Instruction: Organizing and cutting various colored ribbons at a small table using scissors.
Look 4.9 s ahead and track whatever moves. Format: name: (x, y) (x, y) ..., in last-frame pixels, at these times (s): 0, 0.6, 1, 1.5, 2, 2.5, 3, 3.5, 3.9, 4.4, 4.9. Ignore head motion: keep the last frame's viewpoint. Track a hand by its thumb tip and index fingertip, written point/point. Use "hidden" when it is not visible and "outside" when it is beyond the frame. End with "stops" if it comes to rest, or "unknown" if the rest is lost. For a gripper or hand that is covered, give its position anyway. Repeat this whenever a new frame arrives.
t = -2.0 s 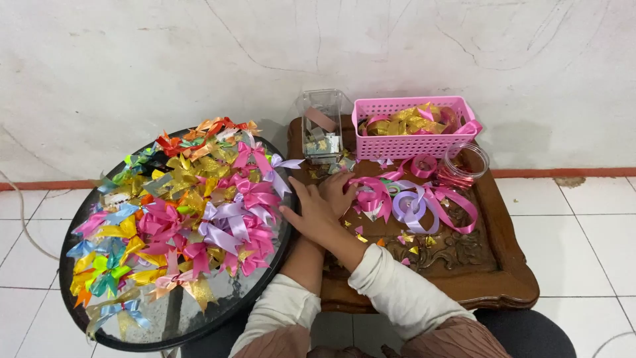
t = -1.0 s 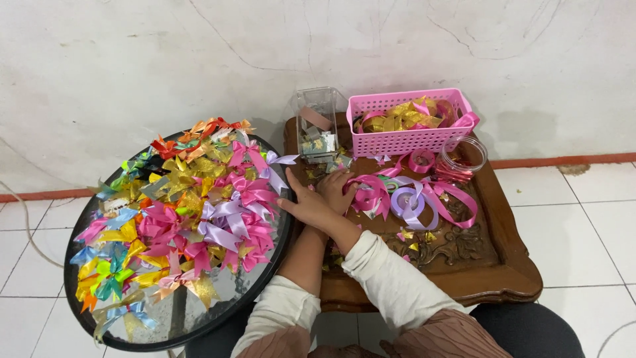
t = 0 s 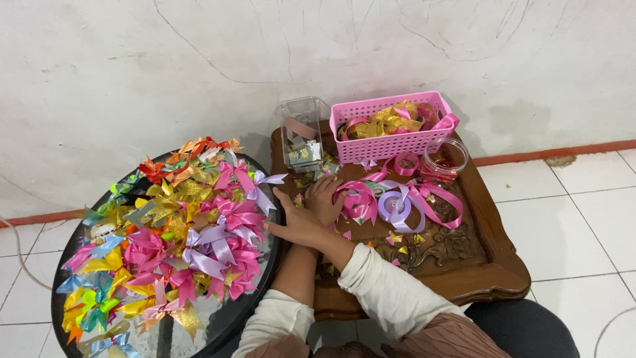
lavender ribbon roll: (394, 206) (394, 206) (394, 206) (392, 210) (377, 195) (354, 190) (354, 188) (370, 164) (380, 168) (395, 174) (411, 194)
pink satin ribbon: (358, 199) (339, 192) (344, 194) (348, 189) (354, 182) (340, 184) (352, 207) stops
left hand: (345, 192)/(342, 181) (321, 184)/(321, 172) (320, 188)/(321, 172) (326, 180)/(317, 162) (358, 191)/(358, 185) (358, 197)/(350, 170) (347, 190)/(350, 170) (372, 210)/(365, 193) (338, 181)/(341, 191) (334, 179)/(332, 172) (344, 186)/(346, 175)
right hand: (263, 225)/(275, 187) (341, 143)/(344, 133) (359, 145)/(365, 137) (375, 207)/(388, 193) (368, 189)/(375, 177) (356, 172)/(356, 175) (353, 183)/(349, 168) (379, 160)/(380, 149) (382, 163)/(390, 152) (394, 175)/(397, 164) (353, 198)/(351, 190)

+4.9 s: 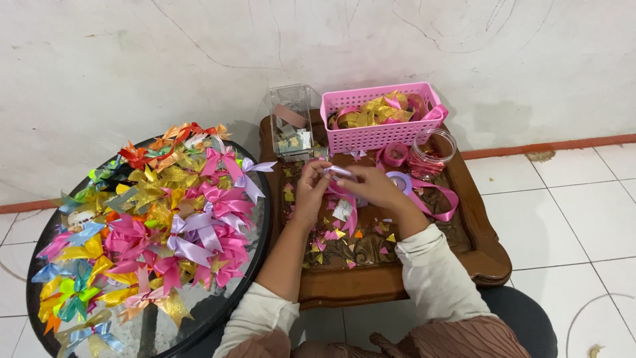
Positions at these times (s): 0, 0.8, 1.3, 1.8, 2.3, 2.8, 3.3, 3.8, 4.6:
lavender ribbon roll: (397, 183) (373, 179) (372, 181) (371, 181) (373, 181) (355, 191) (352, 196) (368, 183) (359, 188)
pink satin ribbon: (343, 202) (343, 202) (343, 202) (343, 202) (343, 202) (331, 176) (329, 179) (329, 188) (326, 187)
left hand: (331, 175)/(333, 165) (315, 178)/(319, 166) (306, 171)/(309, 167) (303, 174)/(305, 157) (309, 176)/(312, 156) (336, 177)/(334, 169) (336, 176)/(340, 169) (332, 172)/(331, 160) (307, 164)/(312, 164)
right hand: (340, 188)/(338, 180) (423, 135)/(411, 126) (378, 146)/(371, 153) (370, 173)/(380, 174) (390, 181)/(393, 182) (353, 170)/(353, 165) (343, 164)/(337, 171) (333, 180)/(334, 180) (358, 176)/(353, 168)

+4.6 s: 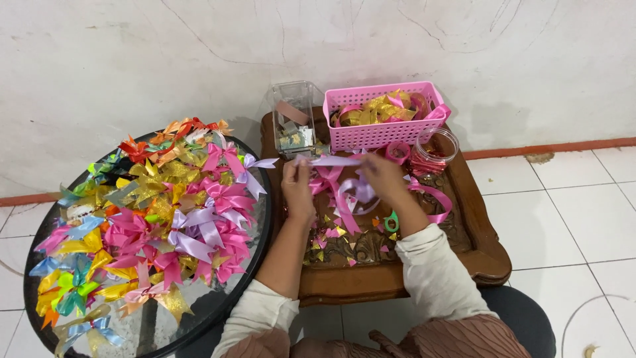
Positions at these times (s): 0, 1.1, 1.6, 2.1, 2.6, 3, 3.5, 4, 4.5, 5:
lavender ribbon roll: (362, 186) (363, 181) (362, 183) (373, 180) (371, 181) (362, 181) (378, 176) (381, 174) stops
pink satin ribbon: (331, 184) (340, 194) (341, 194) (323, 185) (321, 184) (329, 171) (332, 177) stops
left hand: (310, 161)/(315, 161) (335, 173)/(342, 179) (336, 176)/(339, 169) (346, 226)/(358, 209) (356, 212)/(357, 208) (326, 168)/(326, 167) (330, 169)/(335, 168) (320, 166)/(328, 161) (336, 166)/(341, 168) (336, 168)/(338, 162)
right hand: (360, 174)/(355, 166) (347, 164)/(339, 173) (346, 172)/(344, 177) (377, 146)/(377, 150) (371, 148)/(370, 153) (341, 166)/(344, 165) (333, 173)/(336, 169) (338, 177)/(338, 173) (334, 180)/(336, 177) (334, 174)/(338, 177)

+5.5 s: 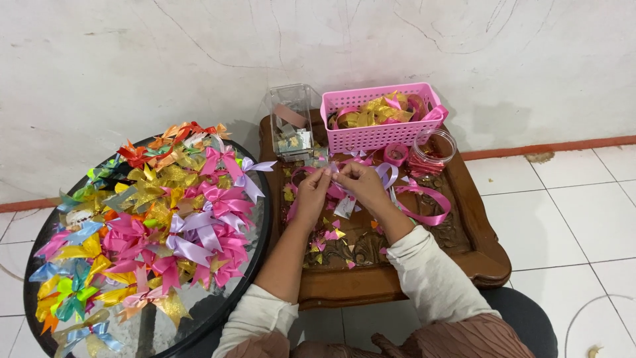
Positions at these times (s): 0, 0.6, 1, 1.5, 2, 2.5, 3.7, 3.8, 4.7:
lavender ribbon roll: (381, 176) (381, 177) (378, 179) (376, 179) (366, 185) (370, 186) (374, 179) stops
pink satin ribbon: (333, 182) (332, 182) (328, 183) (327, 181) (344, 189) (364, 176) (326, 187) (322, 181) (320, 180)
left hand: (329, 171)/(333, 166) (330, 170)/(337, 162) (328, 163)/(336, 178) (333, 162)/(332, 184) (347, 178)/(345, 175) (359, 207)/(362, 193) (313, 168)/(319, 161) (302, 165)/(309, 155) (300, 164)/(309, 159)
right hand: (333, 176)/(337, 178) (331, 178)/(333, 176) (329, 184)/(331, 185) (327, 188)/(332, 185) (354, 157)/(360, 158) (391, 138)/(395, 143) (330, 198)/(340, 195) (330, 199)/(336, 195) (340, 192)/(340, 192)

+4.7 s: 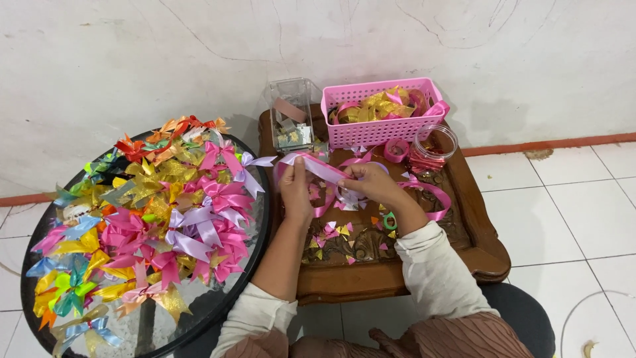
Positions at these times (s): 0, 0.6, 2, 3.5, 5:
green-handled scissors: (389, 219) (389, 219) (389, 219) (389, 219) (393, 179)
left hand: (300, 160)/(310, 154) (316, 160)/(324, 160) (329, 168)/(330, 165) (323, 167)/(320, 167) (319, 165)/(316, 164)
right hand: (341, 188)/(340, 187) (340, 184)/(341, 185) (338, 178)/(336, 166) (389, 198)/(399, 194) (395, 191)/(397, 176)

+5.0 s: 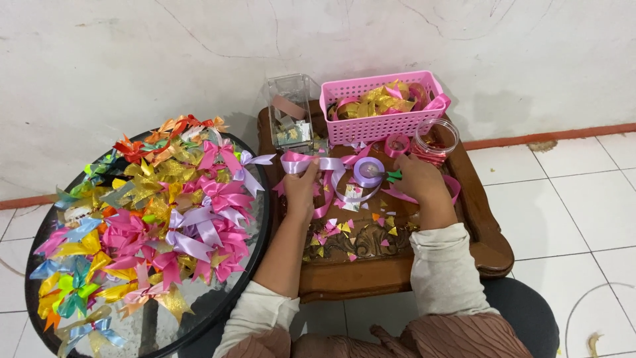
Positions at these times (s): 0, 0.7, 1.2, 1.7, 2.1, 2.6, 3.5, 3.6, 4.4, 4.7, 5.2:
pink satin ribbon: (310, 167) (309, 167) (307, 166) (297, 162) stops
green-handled scissors: (392, 175) (386, 175) (362, 155) (320, 195) (314, 197) (315, 193) (316, 188) stops
left hand: (319, 161)/(315, 160) (317, 162)/(313, 160) (314, 161)/(313, 160) (305, 159)/(304, 160) (300, 159)/(298, 159) (304, 157)/(301, 157) (310, 155)/(305, 155) stops
right hand: (395, 186)/(397, 171) (398, 184)/(402, 178) (364, 161)/(360, 160) (318, 202)/(323, 209) (316, 202)/(321, 208) (319, 199)/(324, 204) (320, 197)/(321, 200) (319, 197)/(321, 200) (315, 191)/(318, 199) stops

